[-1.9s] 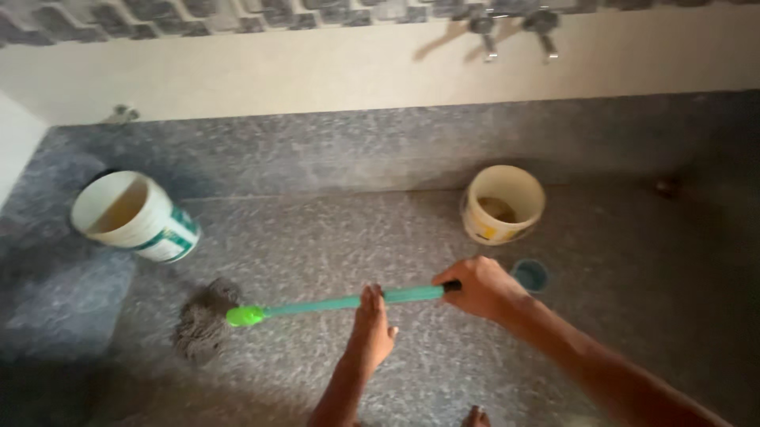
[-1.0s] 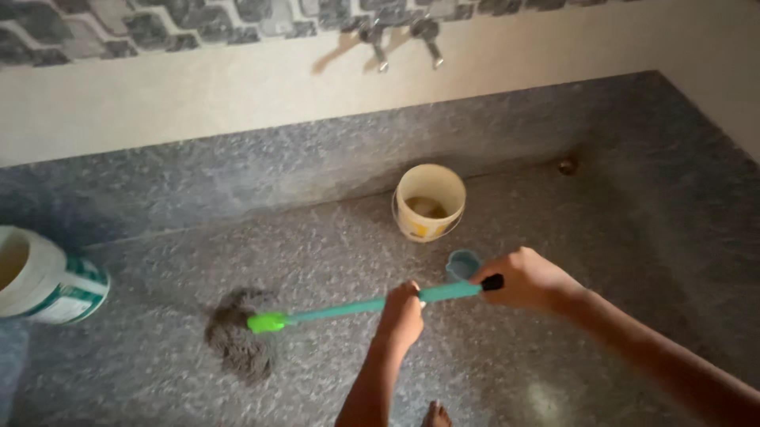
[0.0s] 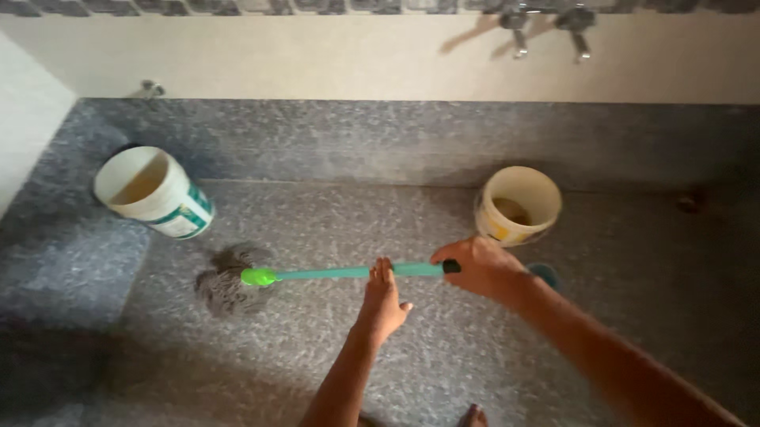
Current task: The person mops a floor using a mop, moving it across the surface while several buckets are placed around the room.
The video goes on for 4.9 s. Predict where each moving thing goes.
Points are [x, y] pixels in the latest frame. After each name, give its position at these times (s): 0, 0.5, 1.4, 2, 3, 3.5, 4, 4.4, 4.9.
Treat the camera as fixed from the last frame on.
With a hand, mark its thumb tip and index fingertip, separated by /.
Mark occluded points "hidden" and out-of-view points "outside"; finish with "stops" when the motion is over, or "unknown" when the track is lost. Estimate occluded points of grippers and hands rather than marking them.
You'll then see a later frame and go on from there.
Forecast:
teal-handled string mop: [332, 273] [501, 303] [294, 274] [367, 277] [362, 282] [268, 276] [430, 287] [494, 299] [350, 284]
left hand: [411, 304]/[384, 259] [594, 302]/[581, 300] [373, 287]/[349, 257] [453, 311]/[427, 262] [441, 295]/[432, 272] [342, 312]/[320, 269] [519, 296]/[512, 270] [604, 302]/[585, 296] [434, 294]/[424, 269]
right hand: [449, 279]/[435, 259] [695, 312]/[677, 294] [384, 270]/[379, 259] [501, 280]/[486, 264] [488, 284]/[476, 265] [349, 287]/[345, 271] [574, 286]/[562, 266] [677, 296]/[662, 283] [471, 282]/[461, 265]

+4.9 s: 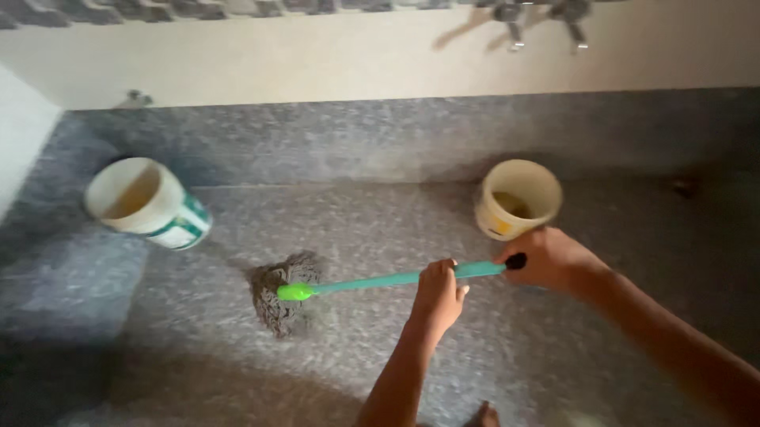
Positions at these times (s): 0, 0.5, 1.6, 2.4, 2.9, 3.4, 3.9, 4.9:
teal-handled string mop: [382, 281] [295, 281] [445, 291] [313, 286] [506, 304] [441, 292] [278, 290] [522, 291]
left hand: [466, 288]/[454, 263] [371, 305]/[352, 269] [521, 283]/[513, 284] [391, 313]/[372, 270] [616, 317]/[598, 297] [527, 296]/[516, 291] [354, 321]/[331, 284] [638, 289]/[617, 284]
right hand: [509, 274]/[497, 257] [390, 287]/[384, 272] [590, 289]/[572, 271] [415, 282]/[409, 268] [694, 314]/[670, 295] [589, 303]/[575, 287] [367, 304]/[360, 292] [711, 280]/[697, 265]

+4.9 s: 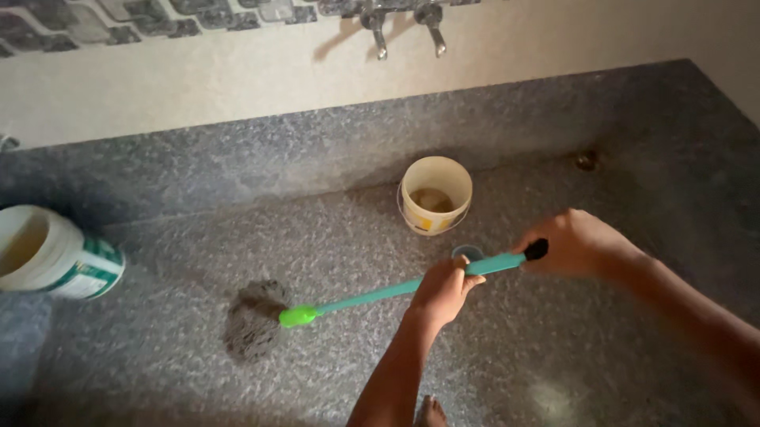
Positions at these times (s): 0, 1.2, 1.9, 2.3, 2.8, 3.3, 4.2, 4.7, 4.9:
teal-handled string mop: [380, 294] [214, 319] [379, 322] [255, 329] [149, 312] [313, 318] [203, 307] [174, 318] [243, 311]
left hand: [483, 277]/[469, 274] [304, 341]/[281, 305] [467, 307]/[460, 312] [345, 316]/[338, 317] [246, 334]/[212, 305] [400, 305]/[397, 308] [289, 307]/[275, 287] [257, 334]/[227, 302] [331, 322]/[308, 293]
right hand: [522, 263]/[515, 250] [331, 317]/[320, 297] [532, 321]/[514, 301] [364, 327]/[358, 314] [229, 311]/[231, 294] [456, 308]/[453, 295] [294, 295]/[292, 282] [280, 306]/[272, 290] [367, 301]/[357, 280]

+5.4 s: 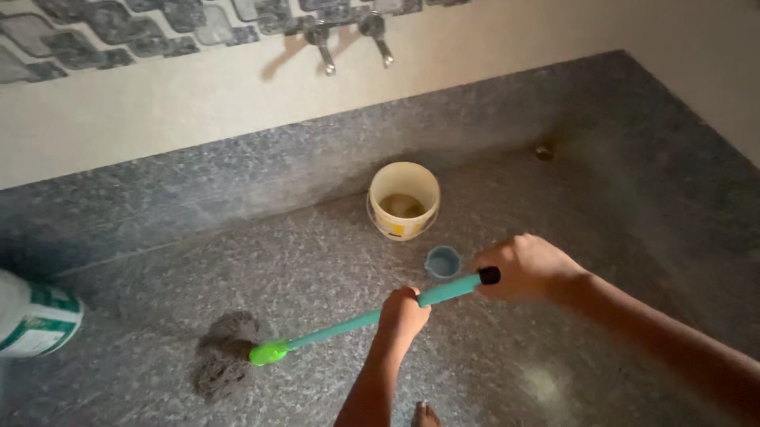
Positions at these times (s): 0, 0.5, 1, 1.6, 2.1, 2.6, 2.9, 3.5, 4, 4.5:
teal-handled string mop: [347, 326] [184, 353] [151, 371] [381, 327] [305, 322] [148, 363] [179, 368] [380, 336] [273, 347] [158, 354]
left hand: [423, 297]/[419, 300] [284, 346]/[253, 315] [254, 367]/[217, 335] [471, 304]/[459, 300] [389, 292]/[382, 293] [250, 362]/[210, 333] [280, 369]/[239, 330] [477, 322]/[460, 320] [359, 331]/[342, 323] [260, 375]/[224, 340]
right hand: [487, 286]/[482, 276] [282, 319]/[282, 306] [252, 341]/[242, 328] [532, 294]/[520, 274] [432, 283]/[428, 268] [240, 346]/[236, 332] [286, 335]/[276, 319] [536, 313]/[521, 295] [393, 316]/[379, 304] [256, 355]/[246, 336]

